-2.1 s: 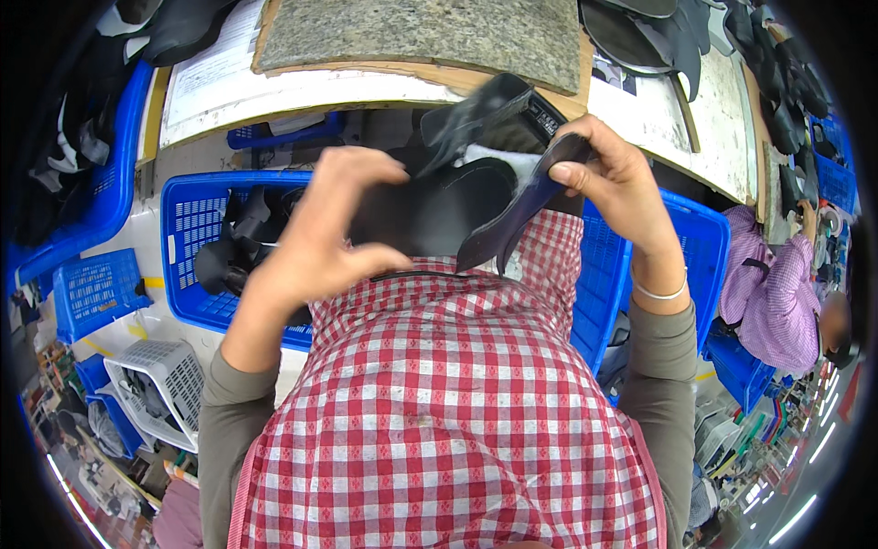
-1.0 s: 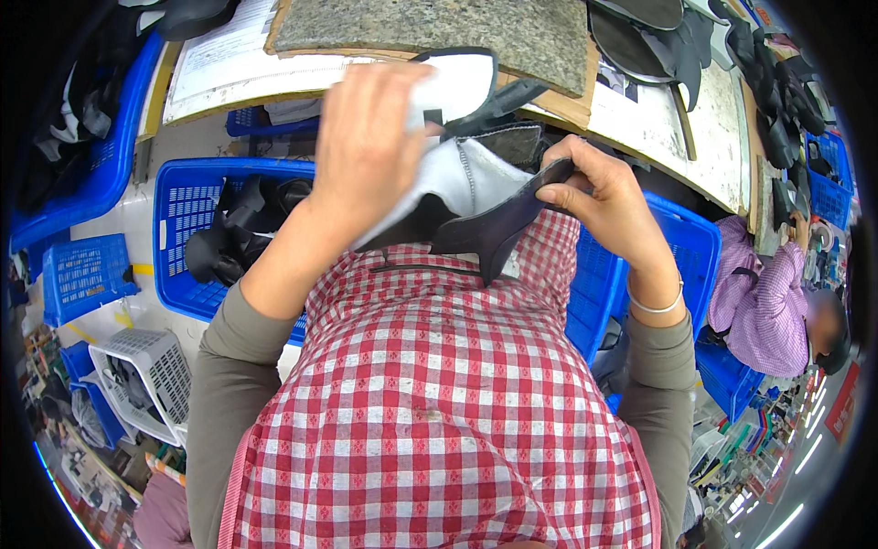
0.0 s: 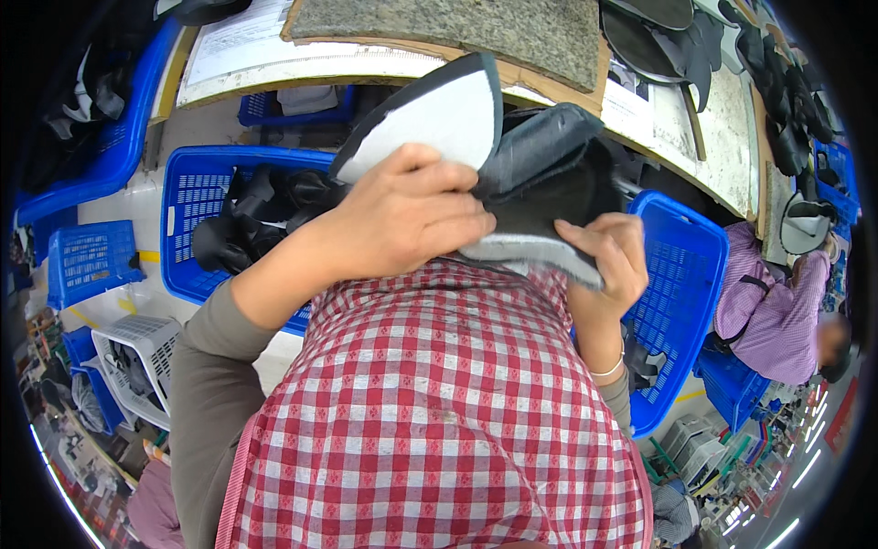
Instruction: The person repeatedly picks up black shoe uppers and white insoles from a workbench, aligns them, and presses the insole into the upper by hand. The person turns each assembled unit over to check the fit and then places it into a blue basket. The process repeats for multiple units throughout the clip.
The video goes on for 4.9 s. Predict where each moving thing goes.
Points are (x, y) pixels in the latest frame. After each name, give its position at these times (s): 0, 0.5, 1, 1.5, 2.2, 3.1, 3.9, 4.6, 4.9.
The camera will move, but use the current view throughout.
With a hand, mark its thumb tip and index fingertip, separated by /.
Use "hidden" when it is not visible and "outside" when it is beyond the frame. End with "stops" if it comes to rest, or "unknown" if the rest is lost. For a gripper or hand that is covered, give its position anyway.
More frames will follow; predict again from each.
black shoe upper with white lining: (487, 172) (505, 162) (509, 169) (505, 166) (480, 174) (489, 179) (485, 192) (481, 180) (478, 181)
left hand: (460, 225)/(482, 216) (498, 207)/(503, 191) (510, 206)/(519, 193) (489, 127)/(520, 83) (455, 208)/(483, 209) (489, 160)/(496, 163) (477, 177)/(490, 166) (460, 173)/(462, 168) (468, 185)/(469, 176)
right hand: (550, 243)/(562, 224) (559, 210)/(559, 192) (592, 221)/(605, 187) (501, 211)/(505, 207) (494, 169)/(488, 155) (519, 195)/(516, 181) (507, 190)/(526, 169) (524, 187)/(543, 157) (524, 185)/(543, 150)

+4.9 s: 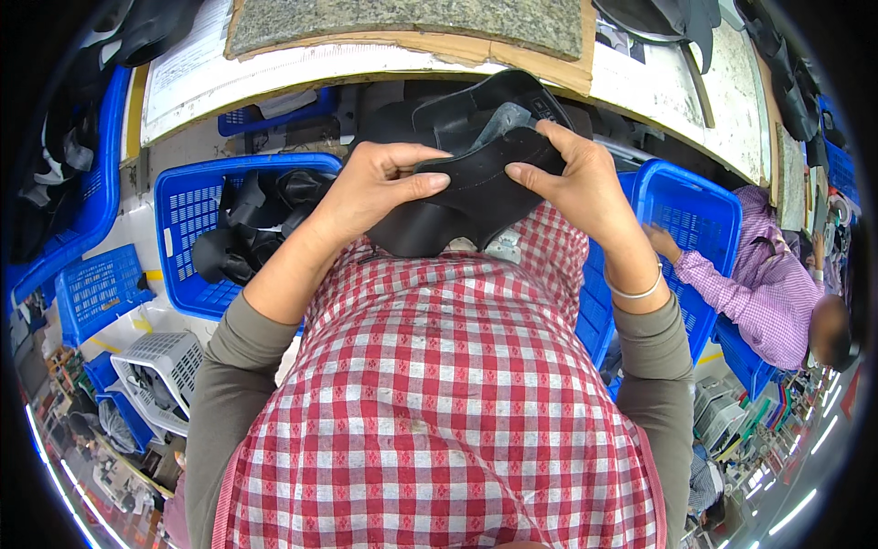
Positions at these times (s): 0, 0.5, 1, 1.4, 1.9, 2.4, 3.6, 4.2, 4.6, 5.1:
black shoe upper with white lining: (460, 172) (468, 176) (494, 185) (504, 191) (515, 190) (560, 184) (89, 87) hidden hidden hidden
black shoe upper with white lining: hidden hidden hidden hidden hidden outside outside outside (522, 35) (424, 12)
left hand: (447, 179)/(450, 167) (482, 186)/(483, 175) (487, 190)/(501, 148) (482, 192)/(502, 155) (510, 169)/(512, 155) (458, 118)/(465, 83) (134, 137)/(96, 127) (279, 38)/outside (600, 29)/outside (396, 50)/(376, 2)
right hand: (511, 170)/(530, 127) (511, 173)/(527, 131) (525, 175)/(551, 137) (527, 170)/(545, 149) (517, 149)/(527, 157) (605, 170)/(637, 135) (496, 119)/(487, 99) outside (539, 69)/(546, 31) (654, 73)/(652, 69)

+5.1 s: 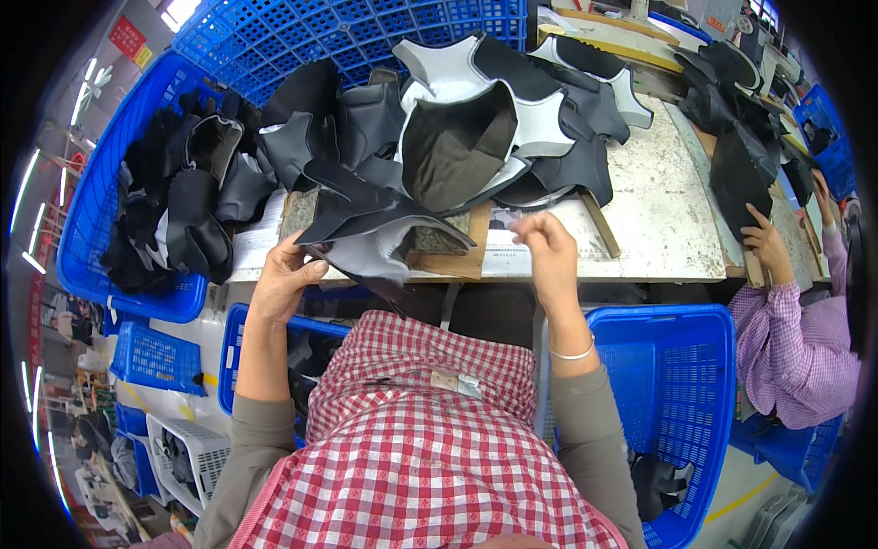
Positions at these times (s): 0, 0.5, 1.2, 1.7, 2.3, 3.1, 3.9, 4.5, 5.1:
black shoe upper with white lining: (377, 231) (238, 233) (383, 198) (371, 164) (404, 206) (410, 231) (409, 245) (395, 246) (436, 177)
black shoe upper with white lining: (466, 135) (474, 123) (389, 207) stops
left hand: (324, 268)/(323, 240) (191, 282)/(175, 266) (323, 263)/(321, 251) (315, 245)/(313, 233) (322, 266)/(329, 248) (358, 282)/(366, 265) (342, 309)/(351, 291) (336, 301)/(335, 281) (374, 243)/(383, 216)
right hand: (523, 231)/(515, 230) (433, 170)/(429, 155) (439, 233)/(403, 259) (354, 241)/(315, 202) (401, 244)/(386, 235) (404, 282)/(399, 273) (407, 308)/(390, 290) (393, 321)/(380, 302) (408, 206)/(411, 198)

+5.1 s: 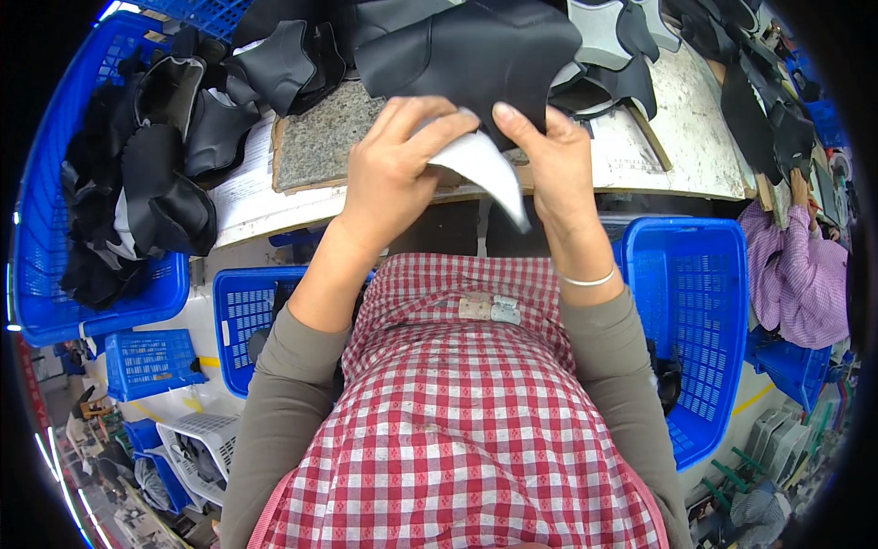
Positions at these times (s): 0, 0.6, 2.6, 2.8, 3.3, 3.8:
black shoe upper with white lining: (473, 82) (461, 92) (487, 238) (488, 234) (490, 238) (492, 244)
left hand: (446, 155)/(471, 118) (429, 130)/(438, 119) (341, 217)/(345, 195) (455, 273)/(468, 259) (477, 269)/(485, 263) (478, 278)/(489, 261)
right hand: (497, 107)/(491, 98) (496, 122)/(493, 119) (502, 295)/(503, 294) (500, 295)/(502, 294) (507, 273)/(508, 269) (501, 279)/(509, 279)

